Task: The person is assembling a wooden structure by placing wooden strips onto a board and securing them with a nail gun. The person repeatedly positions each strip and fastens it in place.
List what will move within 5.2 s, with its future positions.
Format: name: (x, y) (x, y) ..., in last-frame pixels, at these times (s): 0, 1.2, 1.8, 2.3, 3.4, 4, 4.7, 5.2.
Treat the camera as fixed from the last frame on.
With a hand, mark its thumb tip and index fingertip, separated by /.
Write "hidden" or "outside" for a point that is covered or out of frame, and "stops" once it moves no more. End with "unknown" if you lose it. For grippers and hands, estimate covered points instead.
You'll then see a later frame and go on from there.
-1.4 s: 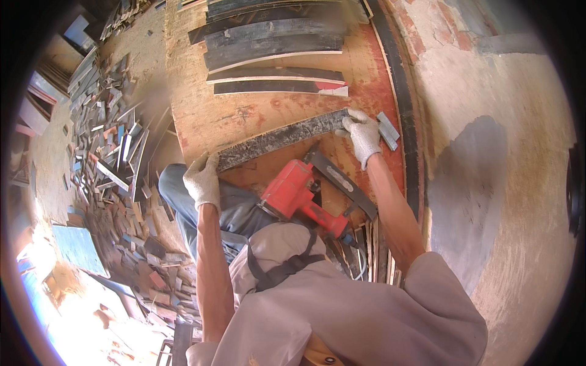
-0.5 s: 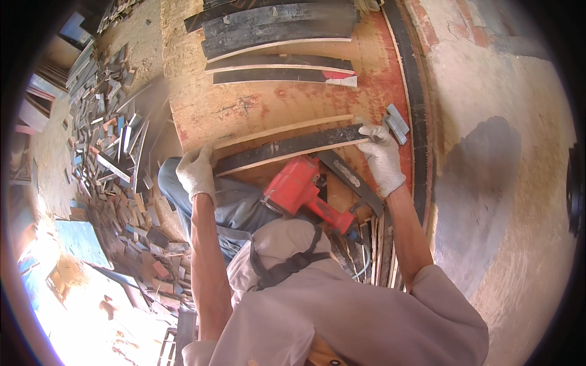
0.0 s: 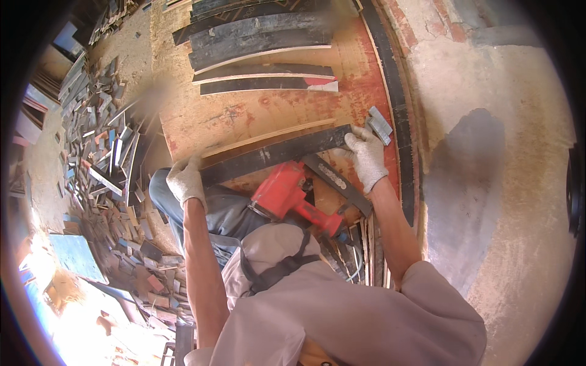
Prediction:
red pneumatic nail gun: (293, 196) (293, 196) (293, 196) (293, 196) (293, 196) (293, 196) (293, 192) (360, 188)
left hand: (195, 155)/(195, 156) (196, 158)/(195, 146) (201, 154)/(191, 150) (198, 159)/(192, 156) (195, 163)/(188, 159) (210, 156)/(199, 148) (259, 144)/(258, 144) (261, 142)/(258, 143)
right hand: (347, 135)/(343, 127) (352, 140)/(351, 131) (332, 140)/(334, 130) (329, 140)/(331, 131) (327, 146)/(332, 133) (329, 137)/(330, 135) (300, 213)/(317, 178) (343, 211)/(346, 198)

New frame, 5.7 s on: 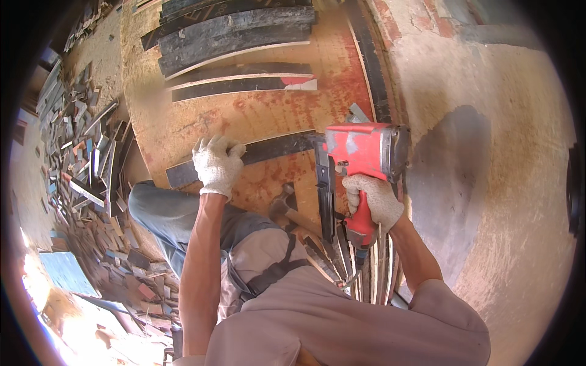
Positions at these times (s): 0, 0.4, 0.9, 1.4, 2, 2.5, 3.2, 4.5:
red pneumatic nail gun: (360, 169) (359, 169) (342, 168) (325, 169) (323, 174) (323, 185) (307, 190) (264, 208)
black plywood strip with speckled side: (250, 154) (249, 154) (247, 153) (247, 152) (243, 150) (280, 153) (284, 148) hidden
dark plywood strip: (250, 144) (249, 145) (247, 144) (246, 143) (242, 141) (282, 139) (284, 137) hidden
left hand: (239, 148)/(235, 149) (240, 148)/(235, 150) (240, 147)/(236, 149) (241, 145)/(237, 147) (175, 158)/(169, 169) (225, 162)/(230, 163) (228, 161)/(232, 162) (143, 174)/(132, 172)
right hand: (347, 182)/(351, 190) (347, 182)/(350, 189) (330, 185)/(323, 180) (315, 188)/(309, 185) (313, 186)/(318, 194) (315, 201)/(319, 214) (298, 212)/(302, 216) (293, 86)/(288, 65)

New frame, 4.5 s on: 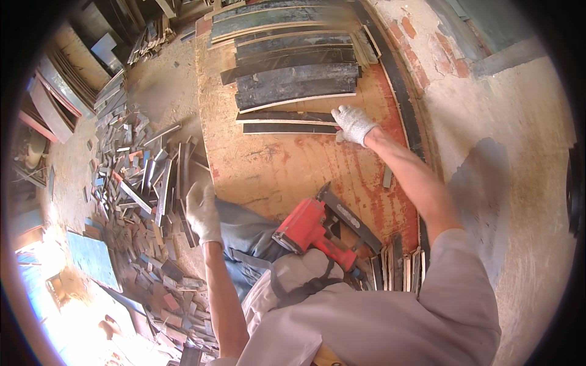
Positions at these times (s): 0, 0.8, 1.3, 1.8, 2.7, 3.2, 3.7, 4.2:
plywood strip with peeling white and red paint: (288, 116) (297, 178) (295, 181) (309, 179) (296, 187) stops
black plywood strip with red and white tip: (293, 129) (291, 166) (290, 167) (307, 172) (294, 179) stops
left hand: (208, 186)/(197, 184) (236, 183)/(222, 185) (237, 185)/(223, 185) (234, 186)/(223, 195) (238, 195)/(227, 191) (237, 197)/(229, 193) stops
right hand: (341, 132)/(337, 113) (347, 174)/(352, 161) (342, 158)/(337, 147) (380, 161)/(375, 162) (353, 173)/(352, 169) stops

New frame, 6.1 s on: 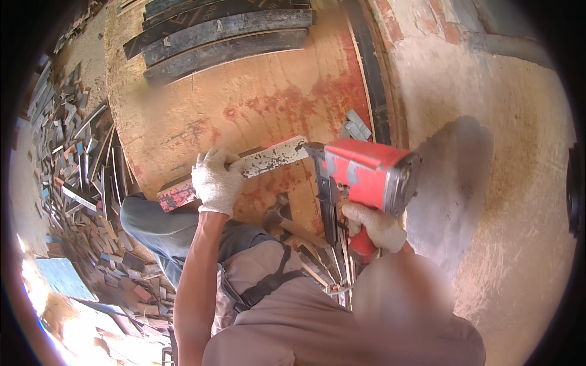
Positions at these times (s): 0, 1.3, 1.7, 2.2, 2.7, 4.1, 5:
red pneumatic nail gun: (362, 186) (337, 188) (319, 190) (326, 199) (338, 211) (301, 223) (259, 234)
plywood strip with peeling white and red paint: (245, 166) (244, 167) (241, 166) (238, 175) (271, 162) (277, 151) (275, 146)
black plywood strip with red and white tip: (247, 153) (245, 154) (242, 153) (232, 158) (264, 148) (265, 143) (261, 140)
left hand: (240, 164)/(235, 164) (240, 163)/(236, 162) (242, 161)/(237, 161) (168, 183)/(154, 189) (194, 177)/(198, 179) (215, 172)/(221, 171) (217, 170)/(223, 169)
right hand: (344, 209)/(345, 217) (327, 205)/(331, 217) (312, 216)/(313, 217) (313, 221)/(316, 219) (319, 230)/(321, 226) (305, 222)/(310, 226) (287, 225)/(287, 214)

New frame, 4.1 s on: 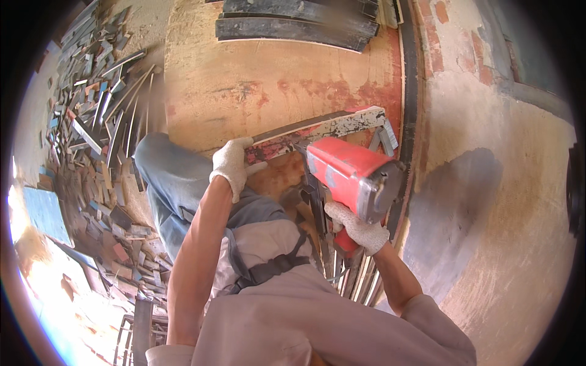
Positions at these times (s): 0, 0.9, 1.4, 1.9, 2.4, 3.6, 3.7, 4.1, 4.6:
red pneumatic nail gun: (348, 185) (311, 182) (342, 197) (367, 216) stops
claw hammer with wooden handle: (300, 212) (300, 212) (300, 212) (300, 212) (309, 198) (328, 115) (330, 107) (332, 83) (337, 145)
plywood strip with peeling white and red paint: (313, 135) (314, 128) (254, 122) (250, 114) (236, 105) (230, 108) (229, 110) (227, 104) (190, 109)
black plywood strip with red and white tip: (304, 124) (303, 119) (254, 111) hidden hidden hidden hidden hidden hidden
left hand: (248, 137)/(252, 139) (251, 136)/(256, 137) (172, 114)/(176, 113) (181, 112)/(173, 111) (168, 116)/(159, 119) (222, 117)/(204, 101) (223, 118)/(205, 103) (225, 120)/(203, 105) (162, 123)/(158, 118)
right hand: (328, 204)/(331, 210) (310, 203)/(311, 193) (329, 214)/(355, 186) (315, 212)/(329, 191) (298, 204)/(306, 189) (323, 97)/(320, 83) (315, 91)/(313, 79) (311, 81)/(307, 64) (326, 132)/(334, 129)

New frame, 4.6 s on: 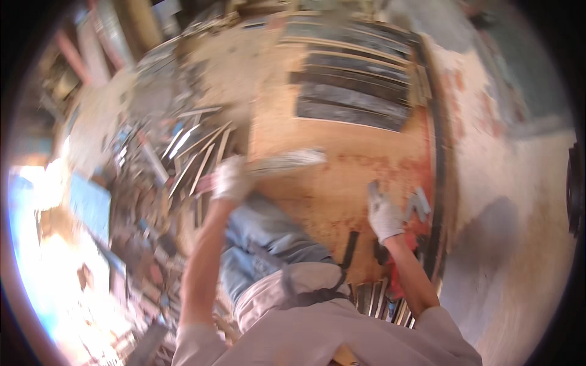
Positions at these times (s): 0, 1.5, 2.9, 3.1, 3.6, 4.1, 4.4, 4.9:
claw hammer with wooden handle: (378, 205) (384, 210) (384, 210) (384, 210) (384, 210) (371, 210) (393, 212) (410, 161)
worn grey-black plywood strip: (351, 113) (328, 174) (323, 178) (322, 178) (323, 187) (316, 174) stops
worn grey-black plywood strip: (353, 97) (327, 167) (324, 170) (323, 170) (324, 179) (317, 168) stops
left hand: (239, 173)/(236, 168) (262, 177)/(264, 161) (262, 175)/(255, 171) (259, 174)/(254, 169) (256, 173)/(252, 170) (250, 166)/(246, 165) stops
right hand: (370, 197)/(376, 195) (379, 177)/(381, 172) (372, 177)/(374, 174) (376, 176)/(377, 173) (375, 187)/(374, 186) (373, 217)/(378, 205) (396, 222)/(403, 212) (368, 176)/(369, 172)

